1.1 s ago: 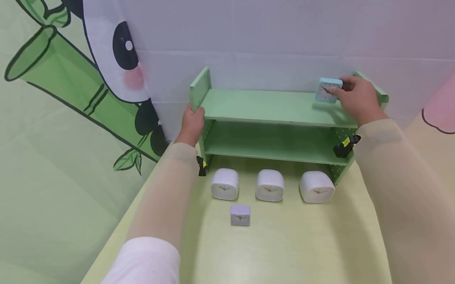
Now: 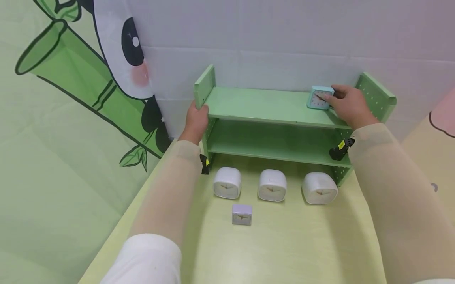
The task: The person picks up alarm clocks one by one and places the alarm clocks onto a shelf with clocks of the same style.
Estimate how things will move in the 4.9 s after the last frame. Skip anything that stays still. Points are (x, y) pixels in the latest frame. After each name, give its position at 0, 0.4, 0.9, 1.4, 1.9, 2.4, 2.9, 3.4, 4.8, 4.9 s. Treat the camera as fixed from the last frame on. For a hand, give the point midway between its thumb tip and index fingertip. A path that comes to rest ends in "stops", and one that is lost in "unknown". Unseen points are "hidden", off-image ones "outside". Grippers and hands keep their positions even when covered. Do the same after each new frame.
right hand: (322, 89) (322, 85) (329, 86) (294, 129) (271, 162) (251, 180) (238, 196) (238, 205) (244, 201) (244, 200)

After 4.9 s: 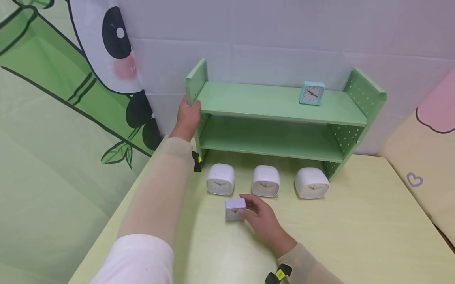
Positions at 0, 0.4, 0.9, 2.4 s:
small purple square alarm clock: (235, 210) (241, 195) (253, 159) (256, 96)
right hand: (234, 203) (239, 191) (253, 156) (255, 89)

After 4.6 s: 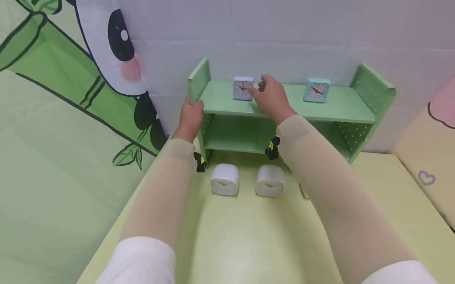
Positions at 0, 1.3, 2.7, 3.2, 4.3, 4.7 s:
white rounded alarm clock: (304, 192) (304, 192) (317, 179) (317, 179) (320, 178) (322, 178)
right hand: (250, 81) (296, 144) (314, 171) stops

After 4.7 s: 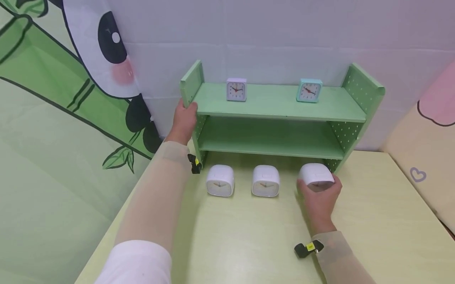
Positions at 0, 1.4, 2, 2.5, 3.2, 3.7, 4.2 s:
white rounded alarm clock: (316, 178) (326, 155) (319, 145) (312, 134) (310, 131) stops
right hand: (309, 175) (320, 154) (313, 141) (305, 130) (304, 129) stops

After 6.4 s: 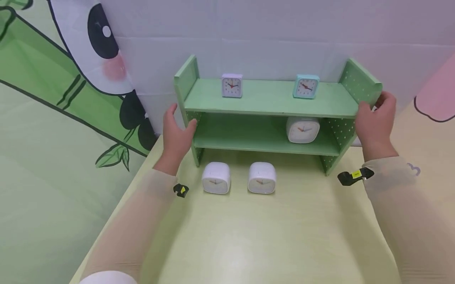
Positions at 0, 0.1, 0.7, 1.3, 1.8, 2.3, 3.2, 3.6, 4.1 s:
white rounded alarm clock: (216, 178) (216, 178) (216, 178) (216, 178) (216, 178) (216, 176) (214, 174) (213, 170) (210, 162)
left hand: (179, 111) (178, 118) (187, 159) (195, 174) (205, 174) (210, 174) (209, 173) (208, 169) (205, 161)
right hand: (364, 96) (362, 97) (355, 98) (353, 103) stops

